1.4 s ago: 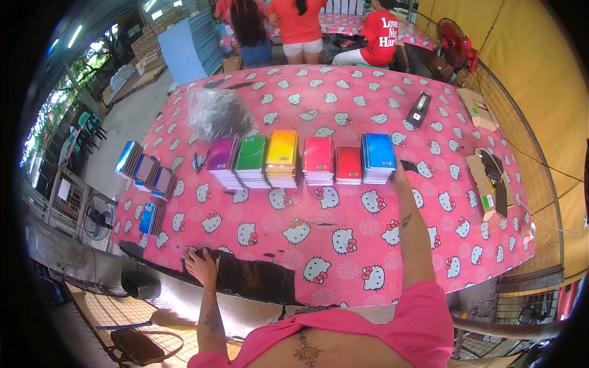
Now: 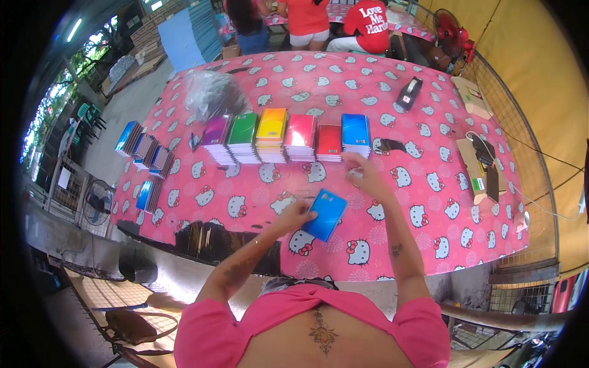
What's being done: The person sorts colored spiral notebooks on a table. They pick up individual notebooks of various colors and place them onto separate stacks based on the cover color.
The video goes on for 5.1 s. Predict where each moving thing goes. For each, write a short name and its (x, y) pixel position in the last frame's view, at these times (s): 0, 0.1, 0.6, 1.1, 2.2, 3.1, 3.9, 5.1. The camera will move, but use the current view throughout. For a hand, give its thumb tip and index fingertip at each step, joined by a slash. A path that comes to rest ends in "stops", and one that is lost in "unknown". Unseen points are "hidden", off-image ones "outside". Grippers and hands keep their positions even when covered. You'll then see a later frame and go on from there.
blue spiral notebook: (325, 214) (313, 227) (305, 232) (305, 232) (305, 232) (305, 232) (305, 232) hidden
red spiral notebook: (329, 139) (329, 139) (329, 139) (319, 228) (325, 234) hidden hidden hidden
pink spiral notebook: (301, 131) (301, 131) (302, 131) (311, 165) (310, 231) hidden hidden hidden
yellow spiral notebook: (271, 123) (271, 123) (271, 123) (271, 123) (284, 130) (314, 225) (312, 224) hidden
green spiral notebook: (243, 129) (243, 129) (243, 129) (243, 129) (230, 137) (239, 181) (328, 226) (311, 231)
purple spiral notebook: (215, 131) (215, 131) (215, 131) (215, 131) (215, 131) (215, 131) (215, 131) (312, 195)
left hand: (319, 220)/(314, 213) (309, 227)/(299, 220) (303, 160)/(302, 141) (295, 182)/(301, 171) (218, 138)/(219, 126) (221, 177)/(223, 165) (256, 154)/(260, 141) (286, 221)/(299, 206)
right hand: (344, 177)/(342, 161) (338, 163)/(340, 147) (332, 160)/(328, 149) (339, 213)/(334, 207) (289, 134)/(295, 124) (319, 225)/(342, 210) (341, 229)/(347, 213) (340, 220)/(335, 212)

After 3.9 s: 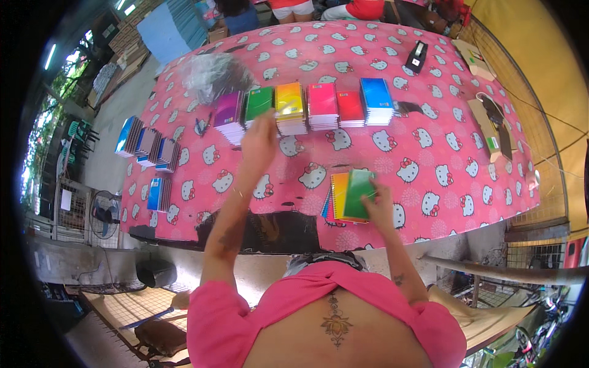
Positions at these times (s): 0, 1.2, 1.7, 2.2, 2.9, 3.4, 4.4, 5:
blue spiral notebook: (327, 205) hidden hidden hidden hidden hidden (345, 180) hidden
green spiral notebook: (359, 194) (348, 201) (361, 183) hidden hidden hidden hidden hidden
purple spiral notebook: (228, 109) (343, 163) (344, 200) (340, 206) (340, 218) (343, 224) (362, 209) (352, 215)
left hand: (273, 130)/(276, 115) (319, 195)/(332, 176) (340, 196)/(334, 185) (336, 208)/(330, 187) (343, 223)/(328, 193) (337, 219)/(333, 186) (331, 186)/(330, 177) (343, 222)/(333, 182)
right hand: (371, 195)/(374, 177) (374, 185)/(365, 178) (357, 188)/(362, 179) (342, 203)/(354, 178) (335, 225)/(347, 188) (336, 231)/(352, 185) (365, 205)/(362, 191) (350, 221)/(371, 179)

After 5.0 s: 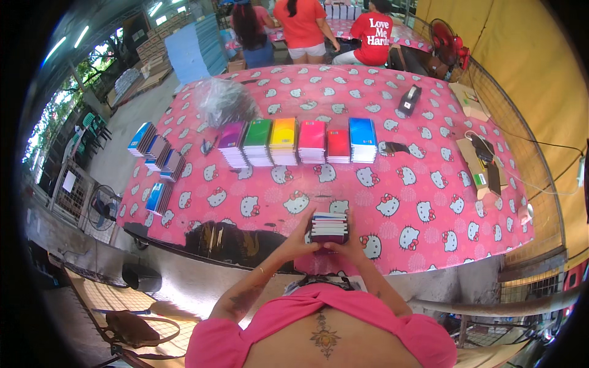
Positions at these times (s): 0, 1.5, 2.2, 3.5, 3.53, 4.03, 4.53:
blue spiral notebook: hidden hidden (145, 206) (147, 189) stops
purple spiral notebook: (328, 238) (310, 261) hidden hidden hidden hidden hidden
blue spiral notebook: hidden hidden hidden (369, 134) (369, 134) (341, 156) (318, 236)
left hand: (319, 245)/(314, 208) (279, 267)/(284, 241) (147, 208)/(151, 209) (278, 199)/(276, 178) (290, 197)/(289, 176) (321, 175)/(319, 150) (307, 241)/(298, 235)
right hand: (325, 245)/(349, 208) (306, 250)/(293, 249) (163, 202)/(167, 204) (376, 140)/(388, 142) (381, 139)/(392, 144) (353, 165)/(354, 154) (332, 154)/(337, 144)

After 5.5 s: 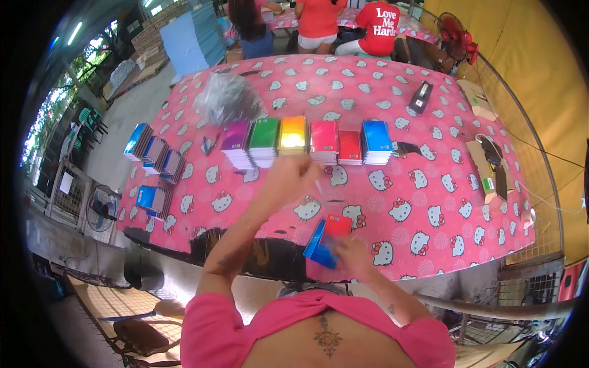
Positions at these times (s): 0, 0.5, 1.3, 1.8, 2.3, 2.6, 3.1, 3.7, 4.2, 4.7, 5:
pink spiral notebook: (318, 187) (297, 256) (297, 256) (297, 256) (297, 256) (297, 256) (297, 256) (297, 256) hidden hidden hidden
yellow spiral notebook: (293, 132) (293, 130) (334, 245) (340, 235) (344, 249) stops
green spiral notebook: (264, 132) (264, 132) (264, 132) (330, 259) (328, 234) (322, 248) (322, 248) (322, 248) hidden hidden hidden
green spiral notebook: hidden hidden hidden (263, 135) (263, 135) (263, 135) (313, 184) (396, 238) (375, 223) (323, 240) (315, 245)
purple spiral notebook: (236, 135) (236, 135) (236, 135) (236, 135) (236, 135) (236, 135) (236, 135) (239, 136) (325, 260) stops
left hand: (322, 169)/(317, 168) (296, 154)/(293, 142) (282, 162)/(286, 151) (335, 259)/(331, 236) (332, 262)/(338, 242) (308, 204)/(307, 185) (296, 178)/(299, 168) (243, 156)/(243, 142) (344, 240)/(337, 231) (316, 240)/(308, 222) (263, 181)/(252, 164)
right hand: (336, 246)/(335, 237) (335, 199)/(335, 191) (338, 245)/(357, 228) (350, 243)/(360, 232) (351, 227)/(352, 218) (338, 208)/(342, 197) (303, 195)/(317, 178) (405, 239)/(416, 231) (384, 224)/(386, 207) (331, 182)/(330, 170) (285, 172)/(286, 159)

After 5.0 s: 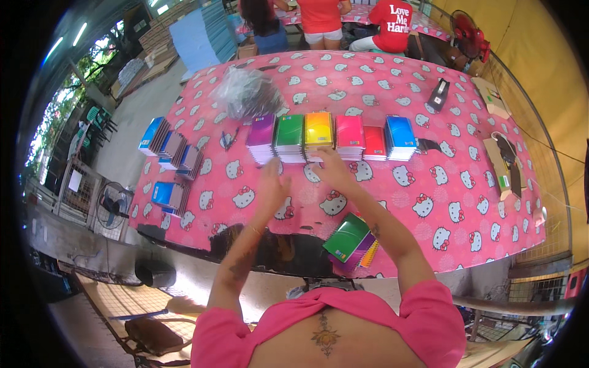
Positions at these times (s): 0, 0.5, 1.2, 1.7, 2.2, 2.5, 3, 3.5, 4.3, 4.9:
purple spiral notebook: (261, 130) (258, 131) (282, 226) (285, 223) (282, 222) (279, 224) (337, 222) (350, 235) (351, 253) (349, 261)
yellow spiral notebook: (318, 128) (318, 128) (318, 128) (318, 128) (320, 126) (352, 204) (355, 233) (368, 222) hidden hidden
left hand: (289, 176)/(277, 159) (255, 150)/(255, 138) (282, 223)/(272, 205) (287, 227)/(272, 215) (285, 226)/(269, 214) (281, 225)/(269, 215) (330, 225)/(331, 212) (344, 234)/(345, 223) (349, 256)/(341, 219) (352, 228)/(355, 211)
right hand: (311, 167)/(312, 154) (312, 169)/(314, 153) (309, 159)/(306, 144) (342, 156)/(344, 138) (328, 131)/(328, 124) (367, 194)/(366, 189) (374, 213)/(367, 205) (355, 232)/(360, 223) (342, 256)/(363, 221) (342, 258)/(364, 231)

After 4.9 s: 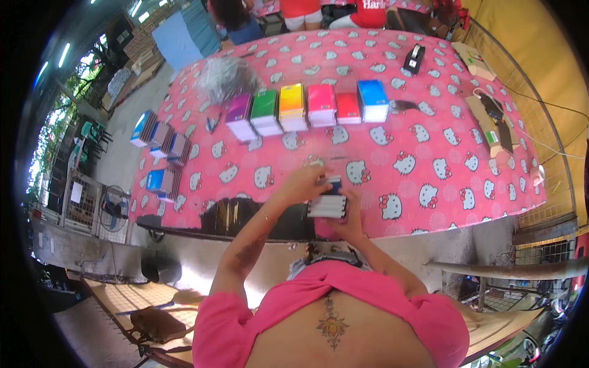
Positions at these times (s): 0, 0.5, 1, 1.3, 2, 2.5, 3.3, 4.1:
blue spiral notebook: (331, 184) (330, 176) hidden hidden hidden (263, 212) (138, 180) (144, 176)
purple spiral notebook: (327, 219) (352, 195) (335, 211) (332, 210) (337, 207) hidden hidden hidden
left hand: (329, 186)/(330, 169) (317, 193)/(324, 180) (335, 215)/(326, 189) (331, 217)/(324, 188) (332, 219)/(322, 193) (261, 242)/(255, 216) (143, 188)/(150, 187) (165, 201)/(159, 203)
right hand: (323, 219)/(342, 190) (368, 185)/(363, 175) (328, 213)/(343, 184) (326, 215)/(341, 187) (338, 208)/(338, 189) (280, 193)/(271, 196) (189, 180)/(191, 181) (339, 141)/(345, 135)

